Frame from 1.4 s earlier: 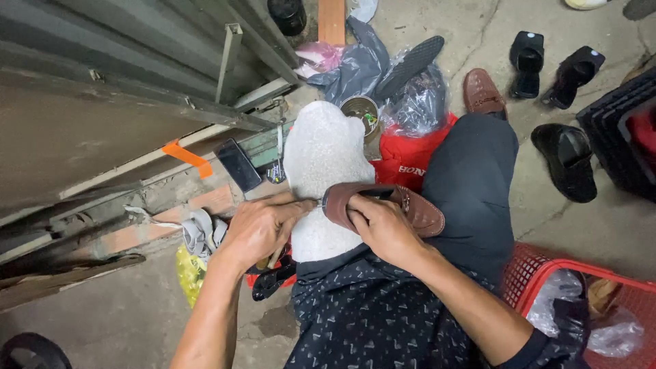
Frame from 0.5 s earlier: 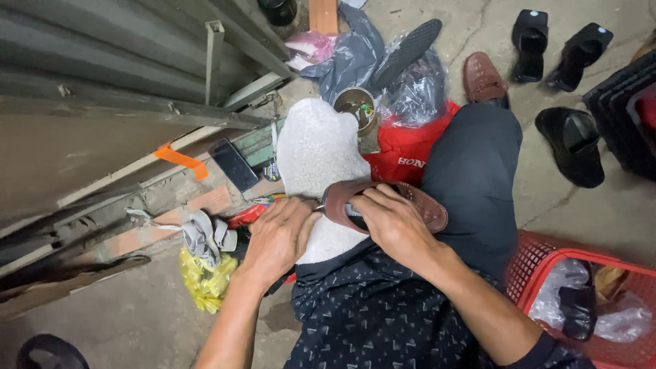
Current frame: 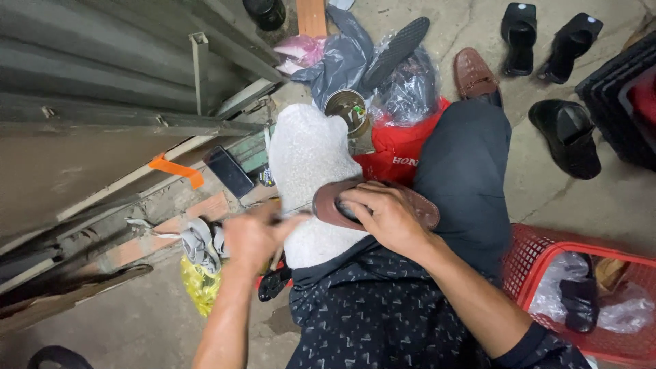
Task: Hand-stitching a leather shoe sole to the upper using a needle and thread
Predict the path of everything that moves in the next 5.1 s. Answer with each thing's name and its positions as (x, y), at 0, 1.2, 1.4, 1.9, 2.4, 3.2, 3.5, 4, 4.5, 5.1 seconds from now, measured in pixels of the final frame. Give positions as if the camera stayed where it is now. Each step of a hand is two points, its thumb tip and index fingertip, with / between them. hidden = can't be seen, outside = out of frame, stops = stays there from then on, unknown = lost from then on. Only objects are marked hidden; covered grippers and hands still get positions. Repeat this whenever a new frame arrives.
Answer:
brown leather loafer: (375, 206) (362, 213) (363, 210) (360, 207) (360, 206) (360, 211) (362, 212) (361, 212) (353, 210) (356, 206)
wooden-handled stitching awl: (282, 215) (285, 212) (287, 212) (278, 232) (282, 253) (255, 234) (268, 245) (282, 228) (265, 235) (123, 305)
dark sewing thread: (302, 210) (298, 206) (300, 204) (296, 204) (291, 209) (293, 209) (295, 209) (297, 195) (292, 203) (276, 216)
left hand: (309, 219)/(281, 218) (290, 211)/(303, 200) (302, 216)/(308, 196) (303, 230)/(302, 236) (300, 235)/(287, 263) (277, 222)/(274, 200) (292, 239)/(286, 222) (300, 219)/(302, 217) (292, 221)/(289, 205) (109, 285)/(114, 296)
right hand: (349, 200)/(337, 202) (310, 228)/(307, 181) (315, 225)/(311, 175) (315, 218)/(307, 184) (315, 216)/(311, 194) (316, 220)/(311, 192) (317, 220)/(312, 192) (319, 222)/(312, 194) (314, 224)/(308, 187) (334, 226)/(340, 181)

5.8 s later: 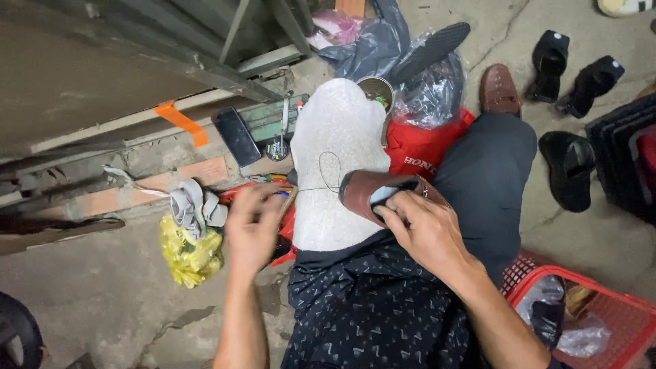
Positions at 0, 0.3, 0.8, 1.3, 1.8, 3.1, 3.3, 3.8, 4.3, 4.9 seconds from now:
brown leather loafer: (394, 200) (396, 199) (403, 200) (402, 199) (399, 196) (411, 197) (409, 194) (422, 189) (419, 198) (414, 202)
wooden-handled stitching awl: (258, 213) (302, 209) (296, 212) (288, 210) (312, 217) (318, 210) (296, 204) (300, 202) (373, 244) (376, 242)
dark sewing thread: (327, 179) (331, 177) (333, 191) (327, 199) (319, 179) (342, 207) (345, 211) (355, 178) (323, 174) (351, 176)
left hand: (277, 197)/(280, 188) (327, 199)/(331, 195) (320, 201)/(314, 209) (308, 193)/(306, 208) (339, 207)/(340, 197) (338, 196)/(342, 187) (315, 198)/(302, 175) (308, 211)/(299, 179) (361, 263)/(372, 238) (359, 260)/(375, 240)
right hand: (381, 210)/(389, 210) (379, 204)/(387, 208) (488, 195)/(489, 222) (381, 201)/(369, 198) (383, 197)/(373, 192) (379, 212)/(388, 219) (414, 220)/(407, 207) (439, 216)/(430, 198) (438, 229)/(426, 214) (429, 217)/(417, 200)

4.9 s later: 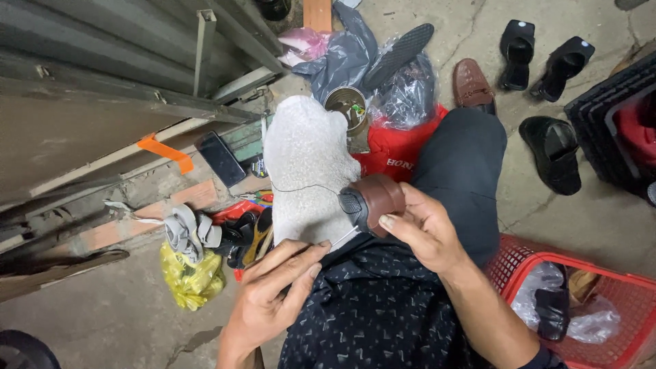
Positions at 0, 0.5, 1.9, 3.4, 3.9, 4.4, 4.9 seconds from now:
brown leather loafer: (373, 205) (350, 204) (370, 181) (325, 221) (333, 213) (345, 211) (348, 193)
wooden-handled stitching awl: (328, 248) (298, 238) (334, 195) (243, 212) (257, 212) (280, 206) (282, 196)
dark sewing thread: (308, 188) (294, 190) (322, 180) hidden (279, 203) (290, 198) (297, 184)
left hand: (313, 268)/(326, 247) (284, 261)/(299, 240) (323, 214)/(338, 211) (231, 217)/(251, 211) (240, 220)/(266, 210) (265, 216)/(285, 207) (278, 202)/(286, 211)
right hand: (385, 218)/(373, 203) (349, 220)/(345, 216) (360, 198)/(356, 183) (340, 217)/(330, 188) (435, 208)/(428, 207) (363, 235)/(354, 223) (351, 190)/(338, 184)

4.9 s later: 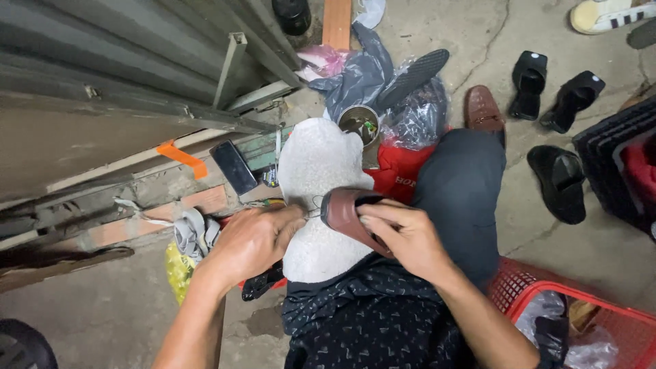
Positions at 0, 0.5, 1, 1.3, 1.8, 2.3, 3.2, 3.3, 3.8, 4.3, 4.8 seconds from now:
brown leather loafer: (364, 217) (361, 217) (361, 217) (364, 215) (374, 217) (371, 214) (358, 209) (359, 209) (353, 206) (356, 206) (358, 211)
wooden-handled stitching awl: (301, 217) (300, 219) (302, 218) (313, 216) (265, 209) (309, 209) (303, 219) (302, 221) (298, 231) (283, 234) (297, 221)
left hand: (297, 223)/(304, 231) (290, 224)/(303, 232) (296, 224)/(307, 224) (323, 220)/(309, 225) (287, 215)/(248, 216) (348, 228)/(327, 151) (320, 219)/(321, 203) (320, 210)/(324, 201) (314, 215)/(302, 243) (303, 218)/(295, 237) (316, 213)/(319, 212)
right hand: (367, 215)/(355, 209) (355, 222)/(360, 234) (363, 217)/(349, 215) (367, 208)/(355, 214) (369, 200)/(358, 192) (399, 200)/(402, 207) (332, 229)/(331, 185) (332, 228)/(332, 185) (328, 218)/(333, 186) (331, 221)/(337, 183) (334, 225)/(339, 180)

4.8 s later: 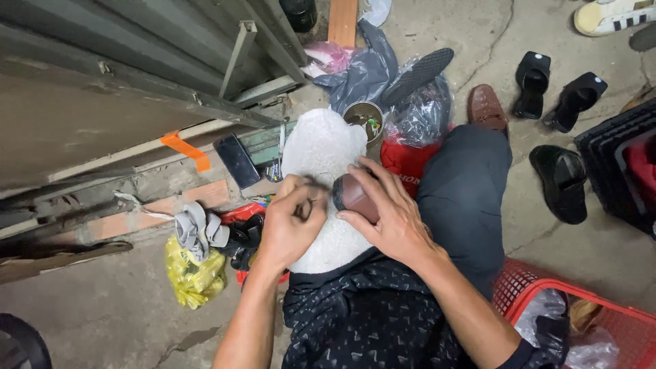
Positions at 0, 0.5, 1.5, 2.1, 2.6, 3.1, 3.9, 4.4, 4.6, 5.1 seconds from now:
brown leather loafer: (365, 199) (365, 198) (370, 216) (376, 218) (382, 216) (382, 217) (381, 217) (378, 218) (375, 219) (371, 222)
wooden-handled stitching awl: (302, 209) (191, 274) (312, 217) (318, 215) (315, 212) (314, 213) (312, 212) (314, 216) (309, 217) (296, 234)
dark sewing thread: (326, 191) (296, 208) hidden hidden hidden hidden hidden hidden hidden (321, 226)
left hand: (322, 201)/(325, 200) (193, 253)/(199, 273) (350, 226)/(335, 187) (357, 225)/(337, 189) (354, 222)/(334, 187) (353, 224)/(333, 189) (349, 221)/(331, 188) (351, 221)/(337, 189) (349, 224)/(334, 191) (329, 233)/(315, 200)
right hand: (340, 213)/(347, 167) (347, 220)/(369, 161) (379, 206)/(364, 207) (379, 211)/(382, 213) (431, 180)/(417, 167) (424, 197)/(409, 197) (445, 212)/(427, 220) (479, 238)/(478, 237) (487, 238)/(489, 232) (383, 222)/(372, 212)

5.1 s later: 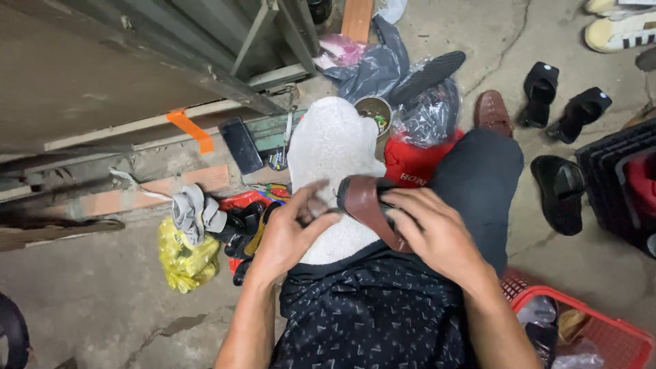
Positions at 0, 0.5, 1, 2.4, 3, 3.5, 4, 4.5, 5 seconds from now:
brown leather loafer: (381, 210) (375, 204) (379, 204) (406, 208) (424, 264) (415, 260) (401, 215) (399, 203) (400, 201)
wooden-handled stitching awl: (304, 216) (239, 229) (304, 219) (289, 224) (370, 288) (358, 240) (357, 179) (356, 174) (370, 168)
dark sewing thread: (330, 210) (306, 208) (310, 190) (336, 196) (333, 242) (356, 219) (349, 184) (355, 179) hidden
left hand: (339, 218)/(326, 184) (243, 215)/(255, 238) (332, 205)/(338, 200) (300, 223)/(302, 198) (350, 314)/(372, 288) (332, 261)/(358, 237) (344, 199)/(361, 179) (326, 193)/(359, 174) (336, 172)/(373, 173)
right hand: (394, 211)/(383, 200) (432, 209)/(433, 226) (386, 195)/(391, 202) (423, 216)/(421, 214) (438, 254)/(421, 229) (416, 236)/(405, 219) (388, 210)/(386, 192) (385, 204)/(383, 189) (386, 201)/(386, 194)

